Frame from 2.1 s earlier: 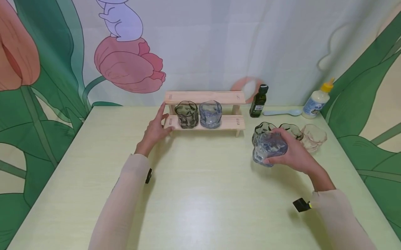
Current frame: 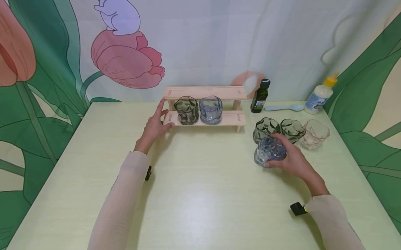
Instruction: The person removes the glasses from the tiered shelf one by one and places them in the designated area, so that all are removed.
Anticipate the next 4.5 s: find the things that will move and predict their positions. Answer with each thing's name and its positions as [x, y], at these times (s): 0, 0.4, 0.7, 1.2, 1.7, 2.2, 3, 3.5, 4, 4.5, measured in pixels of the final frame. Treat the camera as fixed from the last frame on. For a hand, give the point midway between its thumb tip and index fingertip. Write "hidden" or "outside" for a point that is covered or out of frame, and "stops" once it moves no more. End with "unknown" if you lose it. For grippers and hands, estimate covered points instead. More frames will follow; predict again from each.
blue textured glass: [211, 110] [211, 110] [211, 110] [211, 110] [211, 110] [211, 110] [210, 110] [210, 111] [212, 112] [223, 110]
right hand: [262, 147] [262, 145] [267, 144] [274, 133] [244, 115] [220, 109] [206, 108] [206, 110] [209, 110] [218, 108]

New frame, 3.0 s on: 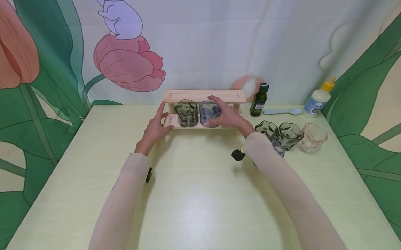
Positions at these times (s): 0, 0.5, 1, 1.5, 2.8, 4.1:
blue textured glass: [210, 113] [210, 114] [212, 114] [222, 113] [265, 115] [302, 142]
right hand: [206, 111] [206, 112] [208, 113] [218, 111] [256, 113] [292, 135]

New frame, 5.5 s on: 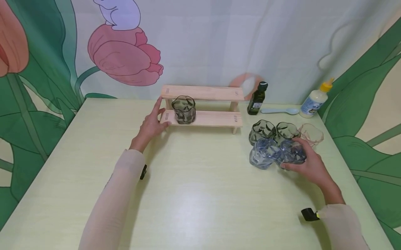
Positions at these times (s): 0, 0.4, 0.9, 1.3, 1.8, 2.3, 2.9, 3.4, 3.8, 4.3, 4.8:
right hand: [281, 149] [280, 149] [280, 149] [283, 148] [288, 140] [275, 122] [226, 112] [200, 110] [190, 109] [182, 108] [182, 108]

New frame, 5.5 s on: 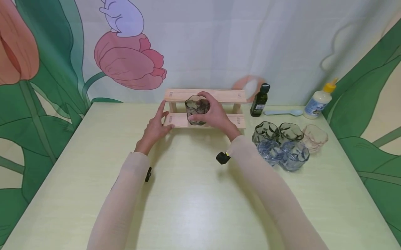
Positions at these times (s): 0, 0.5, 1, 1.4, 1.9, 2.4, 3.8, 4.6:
dark green textured glass: [197, 110] [222, 103] [258, 106] [294, 118] [324, 134] [332, 150] [321, 158] [321, 158]
right hand: [194, 107] [216, 101] [250, 104] [284, 112] [312, 128] [320, 142] [307, 151] [310, 150]

